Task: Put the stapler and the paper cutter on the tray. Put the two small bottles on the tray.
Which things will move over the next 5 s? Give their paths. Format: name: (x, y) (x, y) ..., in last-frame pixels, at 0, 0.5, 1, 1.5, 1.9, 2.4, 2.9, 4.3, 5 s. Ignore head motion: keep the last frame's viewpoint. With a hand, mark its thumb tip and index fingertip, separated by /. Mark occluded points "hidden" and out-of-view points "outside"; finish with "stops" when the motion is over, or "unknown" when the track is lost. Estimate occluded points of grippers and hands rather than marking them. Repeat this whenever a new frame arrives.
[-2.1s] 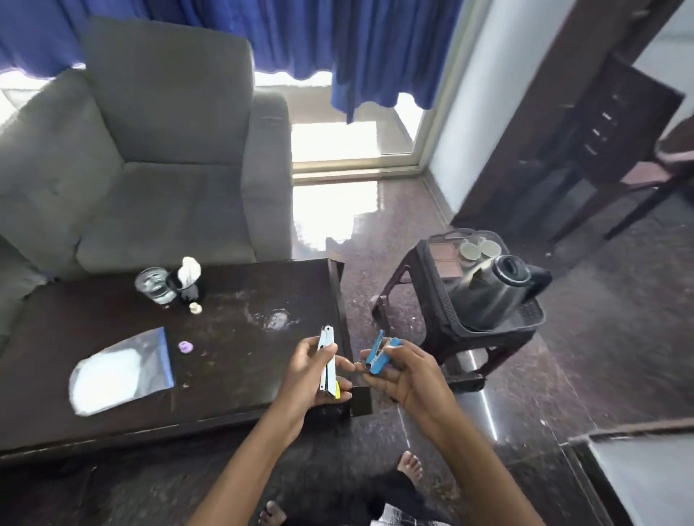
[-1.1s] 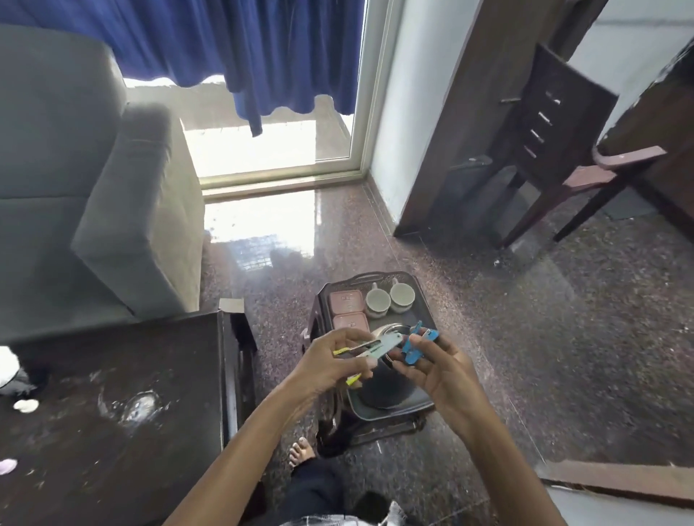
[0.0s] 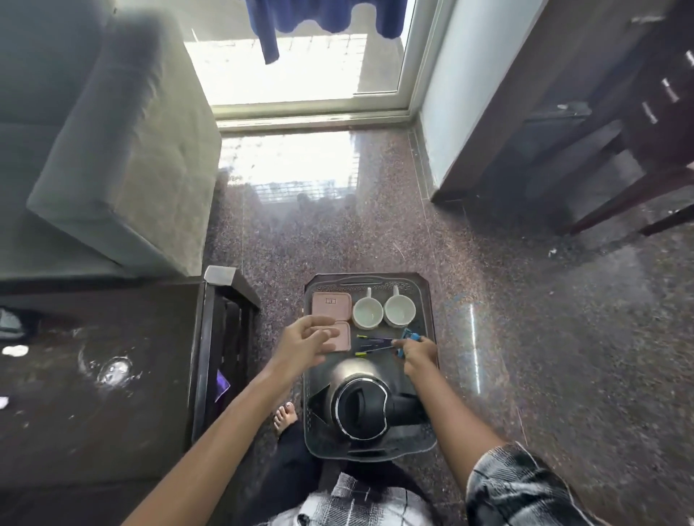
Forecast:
small blue stapler: (409, 339) (400, 352) (385, 343) (377, 339) (371, 341) (366, 336) stops
left hand: (330, 331)/(336, 322) (326, 337)/(335, 328) (320, 339)/(330, 330) (311, 345)/(321, 336) (310, 346)/(320, 336) (311, 347)/(321, 338) (263, 361)/(274, 348) outside outside
right hand: (388, 347)/(402, 339) (386, 355)/(395, 351) (379, 338)/(391, 340) (378, 341)/(389, 343) (381, 348)/(380, 342) (384, 348)/(379, 340) (333, 343)/(325, 339) outside outside

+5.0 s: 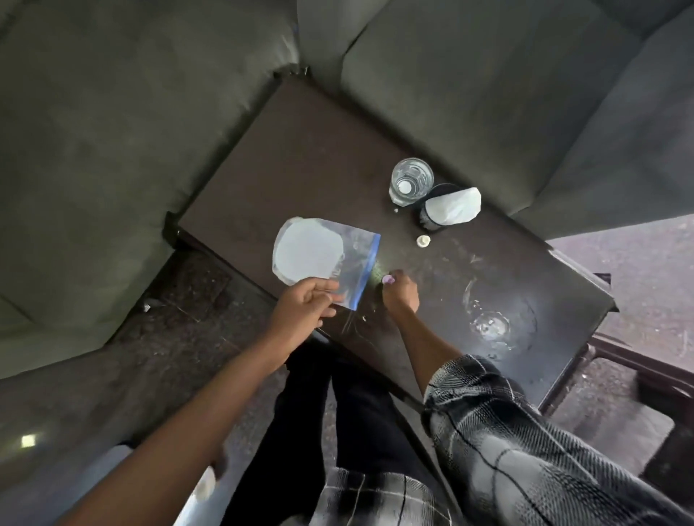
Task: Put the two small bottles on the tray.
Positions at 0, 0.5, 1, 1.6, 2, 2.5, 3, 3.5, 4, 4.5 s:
small purple bottle: (388, 280) (385, 285) (334, 266) (324, 269) (341, 264) (355, 393) outside outside outside outside
small cream bottle: (423, 241) (423, 241) (423, 241) (421, 253) (420, 263) (463, 443) outside outside outside outside
left hand: (327, 293)/(340, 287) (324, 277)/(336, 271) (348, 267)/(347, 254) (331, 260)/(328, 263) (346, 253)/(348, 261) (367, 382)/(376, 378) outside outside outside outside
right hand: (392, 283)/(389, 282) (389, 292)/(381, 291) (343, 265)/(345, 256) (421, 248)/(420, 245) (416, 280)/(419, 260) (477, 481)/(474, 467) outside outside outside outside

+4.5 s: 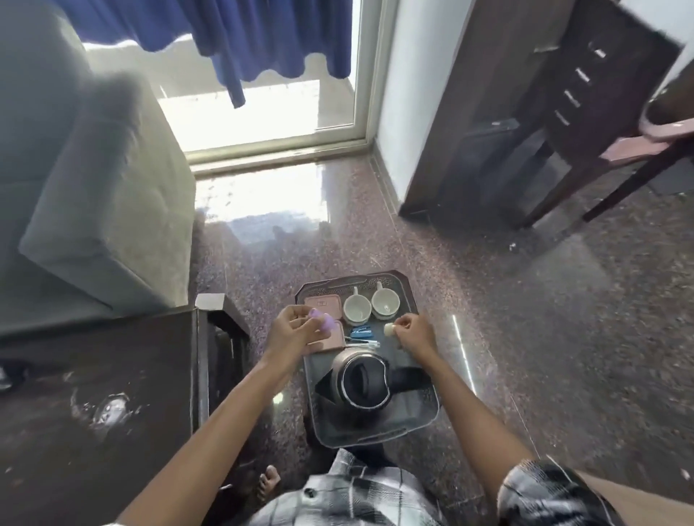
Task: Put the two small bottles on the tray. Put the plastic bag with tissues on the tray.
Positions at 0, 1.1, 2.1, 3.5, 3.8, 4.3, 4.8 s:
small purple bottle: (323, 321) (353, 329) hidden (292, 401) hidden hidden hidden
left hand: (324, 315)/(317, 310) (361, 330)/(354, 325) (330, 345)/(337, 337) (104, 492)/(113, 476) outside outside outside
right hand: (394, 328)/(392, 328) (357, 335)/(358, 332) (371, 321)/(375, 321) (153, 460)/(139, 464) outside outside outside

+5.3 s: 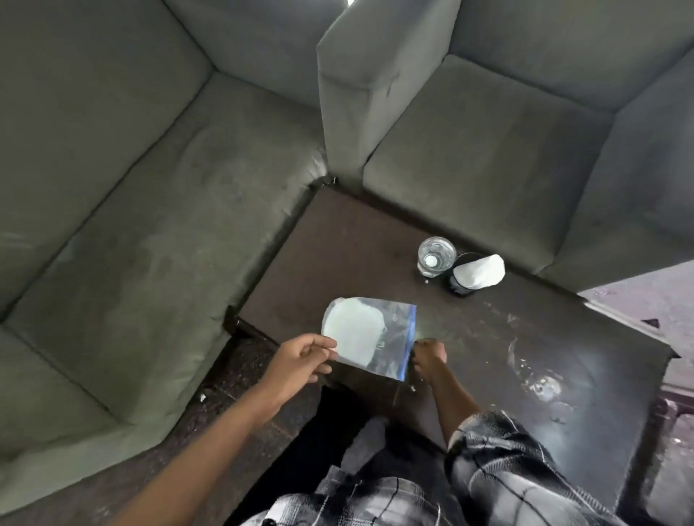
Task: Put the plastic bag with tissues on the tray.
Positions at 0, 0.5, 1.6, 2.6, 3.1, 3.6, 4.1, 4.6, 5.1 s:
zip plastic bag with tissues: (368, 335) (379, 325) (466, 378) (442, 271) (431, 280) (483, 235) (515, 219) (510, 213) (505, 242)
left hand: (324, 347)/(337, 345) (314, 327)/(325, 327) (499, 319)/(504, 320) (402, 193)/(415, 192) (427, 133)/(459, 160) (406, 44)/(459, 88) (446, 207)/(478, 111) (444, 208)/(436, 180) (430, 167)/(439, 163)
right hand: (419, 350)/(415, 353) (391, 326)/(390, 323) (558, 354)/(633, 355) (637, 250)/outside outside (571, 284)/(579, 243) (610, 289)/outside (647, 287)/(656, 197) (664, 257)/(672, 246)

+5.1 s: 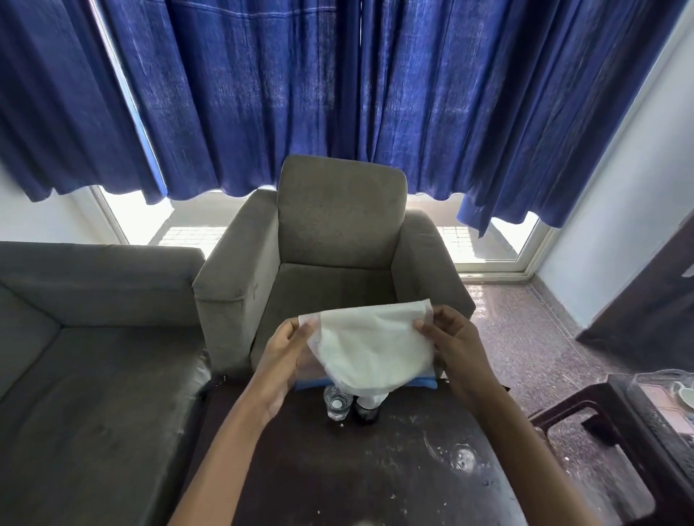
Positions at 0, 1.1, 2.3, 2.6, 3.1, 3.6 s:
zip plastic bag with tissues: (369, 346) (588, 490) outside outside outside outside
left hand: (325, 323)/(323, 322) (575, 434)/(584, 463) outside outside outside outside
right hand: (414, 323)/(412, 318) (616, 478)/(601, 471) outside outside outside outside

